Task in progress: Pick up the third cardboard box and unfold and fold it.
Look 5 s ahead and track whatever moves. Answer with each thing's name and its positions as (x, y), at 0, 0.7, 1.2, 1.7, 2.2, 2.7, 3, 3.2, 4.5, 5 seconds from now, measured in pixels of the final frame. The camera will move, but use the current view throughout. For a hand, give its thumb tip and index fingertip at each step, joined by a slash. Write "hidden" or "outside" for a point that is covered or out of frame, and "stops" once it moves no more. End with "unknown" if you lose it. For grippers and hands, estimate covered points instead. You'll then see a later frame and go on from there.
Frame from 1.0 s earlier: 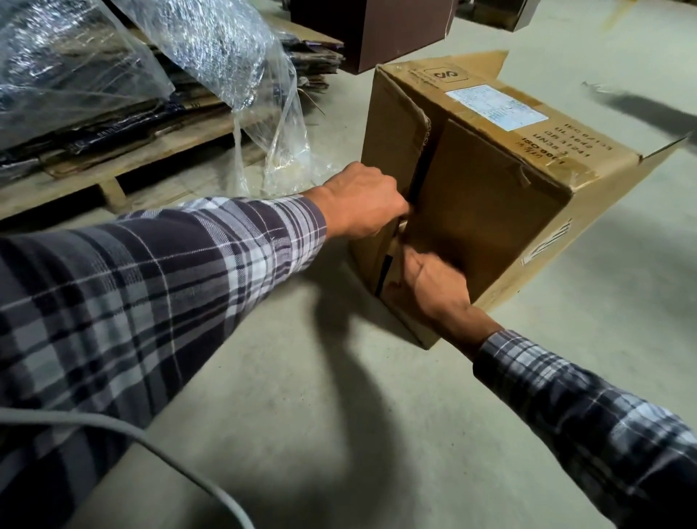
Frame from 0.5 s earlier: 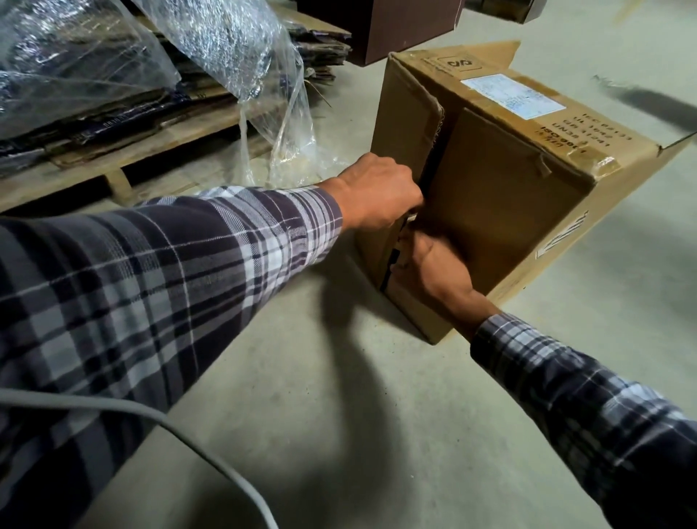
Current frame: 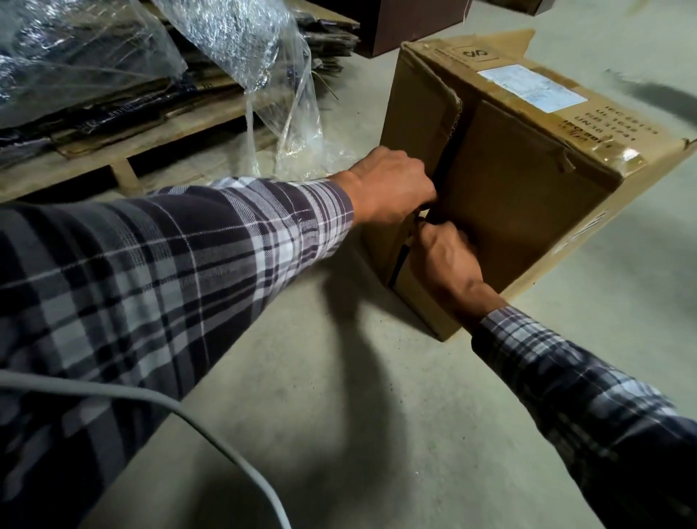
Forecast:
brown cardboard box with lithium battery label: (510, 172) (503, 171) (509, 174) (489, 188) (488, 200) (461, 204) (465, 207) (467, 208) (435, 175) (388, 193)
left hand: (407, 189)/(417, 193) (405, 195)/(410, 194) (394, 208)/(386, 202) (331, 195)/(336, 195) (409, 255)/(404, 251) (368, 302)/(370, 275) (368, 302)/(352, 296) (332, 327)/(327, 323) (364, 77)/(345, 82) (340, 190)/(316, 169)
right hand: (420, 245)/(415, 251) (411, 262)/(406, 235) (471, 209)/(487, 98) (463, 204)/(504, 216) (521, 243)/(525, 263) (507, 244)/(527, 198) (516, 246)/(539, 196) (533, 258)/(548, 199) (398, 253)/(445, 186) (378, 284)/(405, 255)

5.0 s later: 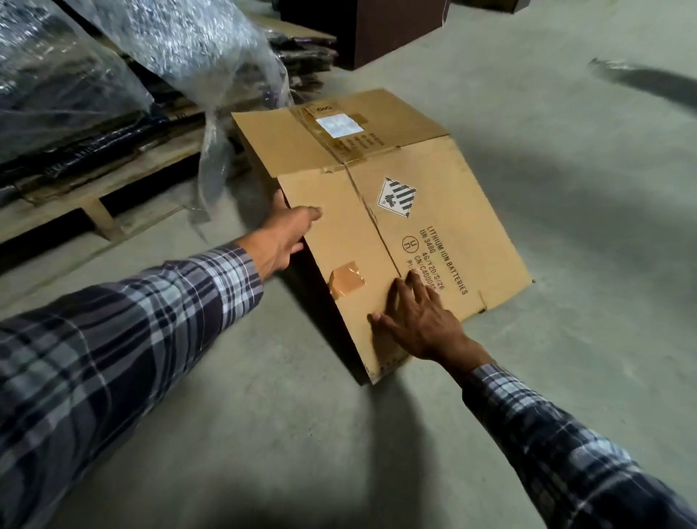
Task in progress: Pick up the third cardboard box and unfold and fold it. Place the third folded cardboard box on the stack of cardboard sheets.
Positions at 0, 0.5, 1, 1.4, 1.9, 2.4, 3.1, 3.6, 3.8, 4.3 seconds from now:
brown cardboard box with lithium battery label: (376, 213) (368, 231) (393, 210) (434, 170) hidden hidden hidden hidden hidden outside
left hand: (323, 214)/(296, 194) (338, 273)/(300, 264) (337, 226)/(331, 222) (324, 169)/(317, 171) unknown
right hand: (373, 313)/(400, 276) (394, 313)/(441, 291) (462, 263)/(461, 262) (509, 230)/(508, 222) unknown

